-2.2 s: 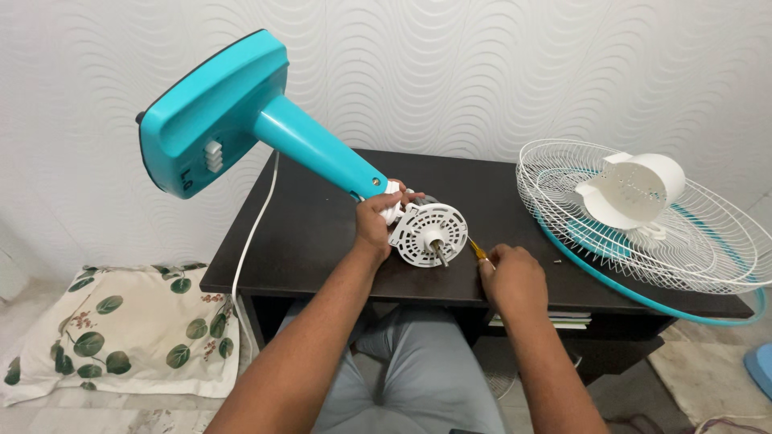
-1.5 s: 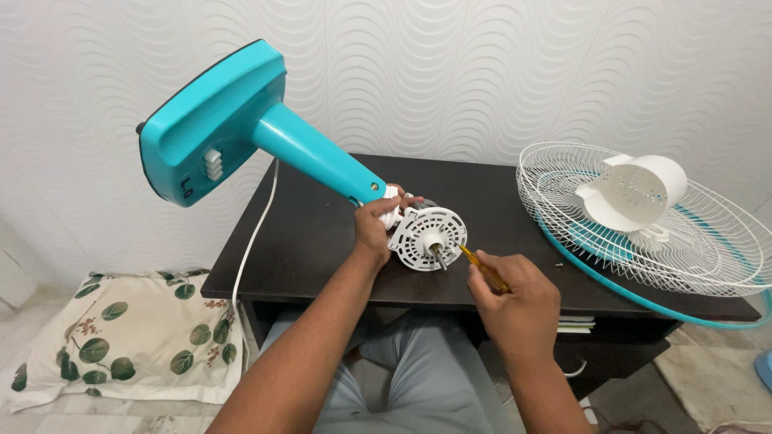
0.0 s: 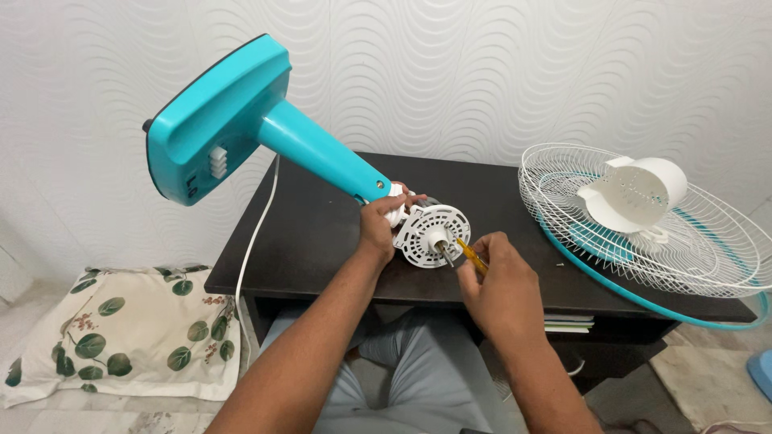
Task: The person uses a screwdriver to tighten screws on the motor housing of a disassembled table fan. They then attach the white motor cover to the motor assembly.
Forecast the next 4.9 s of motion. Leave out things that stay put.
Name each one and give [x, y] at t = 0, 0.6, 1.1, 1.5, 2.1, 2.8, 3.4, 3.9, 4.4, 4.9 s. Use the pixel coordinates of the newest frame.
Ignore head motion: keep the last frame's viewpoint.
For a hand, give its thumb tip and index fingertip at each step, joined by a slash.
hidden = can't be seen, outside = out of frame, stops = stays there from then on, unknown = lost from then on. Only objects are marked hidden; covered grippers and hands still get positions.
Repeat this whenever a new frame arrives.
right hand: [463, 259]/[480, 250] [471, 256]/[484, 254] [471, 261]/[486, 252] [469, 255]/[490, 248] [484, 244]/[485, 247] [470, 263]/[486, 253] [475, 259]/[488, 252] [478, 260]/[489, 250] [471, 260]/[483, 248] [475, 254]/[488, 251]

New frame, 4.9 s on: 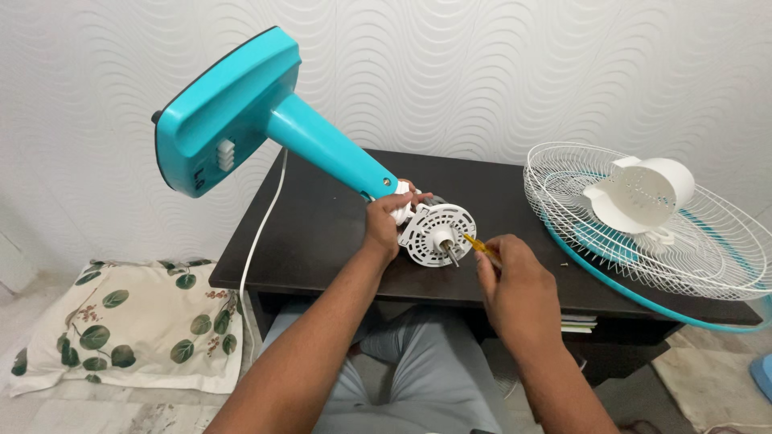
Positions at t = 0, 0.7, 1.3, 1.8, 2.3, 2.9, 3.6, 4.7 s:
right hand: [479, 252]/[491, 249] [473, 247]/[482, 255] [480, 245]/[489, 259] [478, 248]/[485, 247] [476, 249]/[482, 246] [471, 255]/[471, 250] [468, 259]/[474, 254] [473, 247]/[472, 236]

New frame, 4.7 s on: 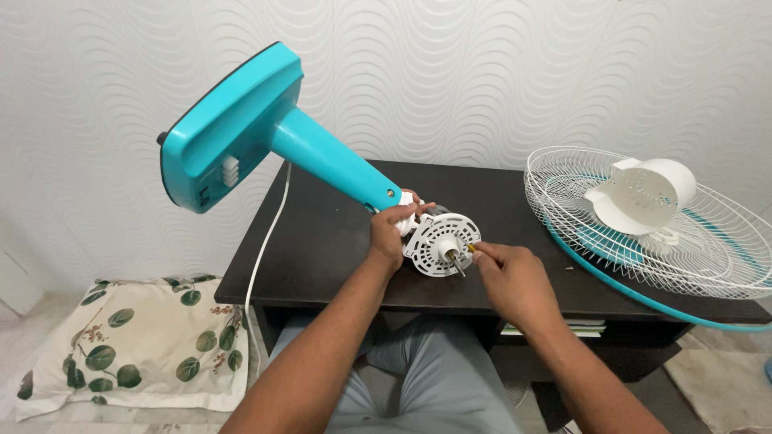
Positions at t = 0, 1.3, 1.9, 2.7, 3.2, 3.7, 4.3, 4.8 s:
teal table fan body with motor: [310, 146] [307, 145] [304, 149] [302, 153] [298, 168] stops
yellow-handled screwdriver: [473, 250] [470, 248] [517, 260] [513, 264] [513, 265] [514, 264] [512, 264] [507, 264]
left hand: [411, 207]/[415, 199] [410, 205]/[414, 198] [404, 204]/[412, 196] [402, 204]/[409, 198] [391, 201]/[400, 199] stops
right hand: [476, 253]/[475, 242] [479, 253]/[462, 249] [511, 264]/[517, 257] [512, 269]/[517, 270] [509, 270]/[516, 271] stops

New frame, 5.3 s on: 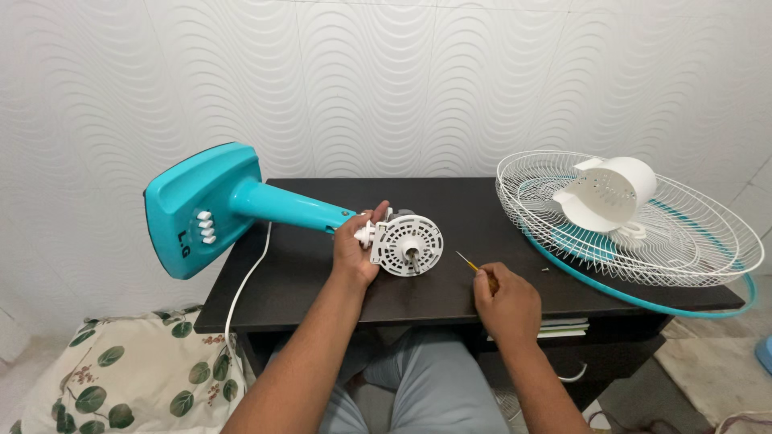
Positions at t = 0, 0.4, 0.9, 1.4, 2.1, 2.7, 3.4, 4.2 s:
teal table fan body with motor: [268, 203] [269, 202] [266, 205] [268, 205] [274, 191] [276, 176] stops
yellow-handled screwdriver: [476, 269] [462, 265] [441, 258] [435, 254] [434, 262] [436, 269] [442, 266] [439, 272]
left hand: [368, 216]/[369, 214] [368, 215]/[370, 212] [368, 217]/[372, 210] [368, 217]/[372, 211] [376, 224]/[380, 220] [385, 233]/[390, 215] stops
right hand: [482, 274]/[484, 276] [460, 267]/[465, 256] [437, 259]/[439, 248] [438, 260]/[441, 250] [442, 279]/[444, 262] [454, 284]/[453, 269] [449, 270]/[447, 273] [447, 280]/[451, 274]

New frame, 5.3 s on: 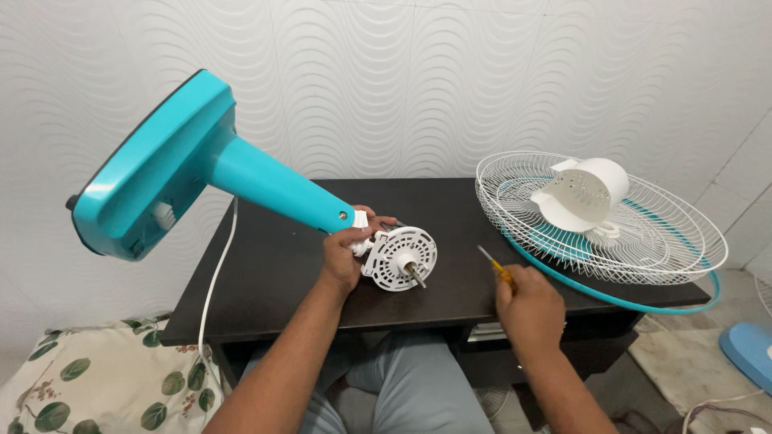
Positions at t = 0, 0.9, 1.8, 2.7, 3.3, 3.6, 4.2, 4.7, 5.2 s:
teal table fan body with motor: [252, 172] [254, 175] [249, 176] [235, 199] [228, 210] [225, 211] [229, 210] [227, 203] [232, 196]
yellow-handled screwdriver: [499, 269] [515, 271] [466, 279] [439, 272] [409, 256] [376, 238] [393, 257] [391, 259] [396, 267]
left hand: [367, 231]/[372, 212] [364, 225]/[370, 211] [359, 224]/[365, 212] [337, 214]/[345, 210] [337, 214]/[343, 211] [337, 214]/[346, 210] [342, 214]/[349, 212] [345, 213]/[353, 211] [350, 213]/[360, 212]
right hand: [500, 275]/[505, 269] [524, 276]/[519, 268] [463, 287]/[467, 290] [420, 283]/[421, 279] [398, 256]/[403, 243] [369, 244]/[370, 227] [369, 247]/[374, 237] [370, 249]/[378, 240] [373, 251]/[383, 242]

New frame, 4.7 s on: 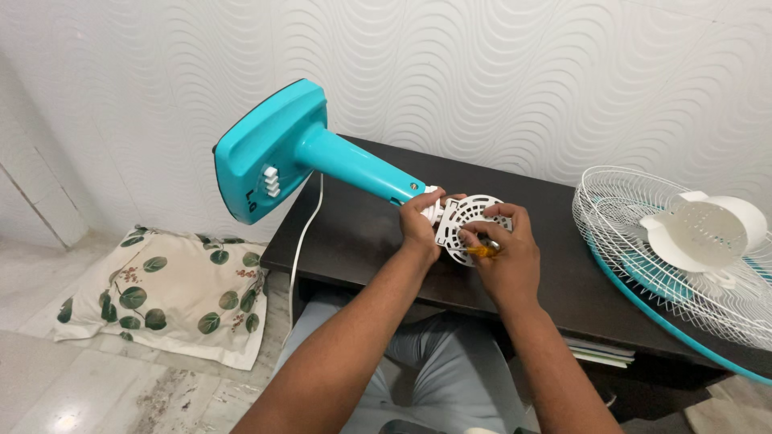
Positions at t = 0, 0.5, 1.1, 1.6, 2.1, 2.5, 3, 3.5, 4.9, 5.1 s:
teal table fan body with motor: [333, 157] [340, 151] [344, 147] stops
yellow-handled screwdriver: [479, 251] [482, 260] [479, 260] [472, 259] [477, 265] [474, 261] [473, 259] [474, 262] [502, 261] [503, 259]
right hand: [460, 236]/[470, 229] [462, 238]/[475, 232] [470, 241]/[477, 232] [467, 239]/[476, 235] [468, 241]/[479, 228] [467, 240]/[478, 236] [467, 239]/[478, 235] [467, 242]/[478, 237] [499, 269]/[511, 261] [503, 267]/[514, 258]

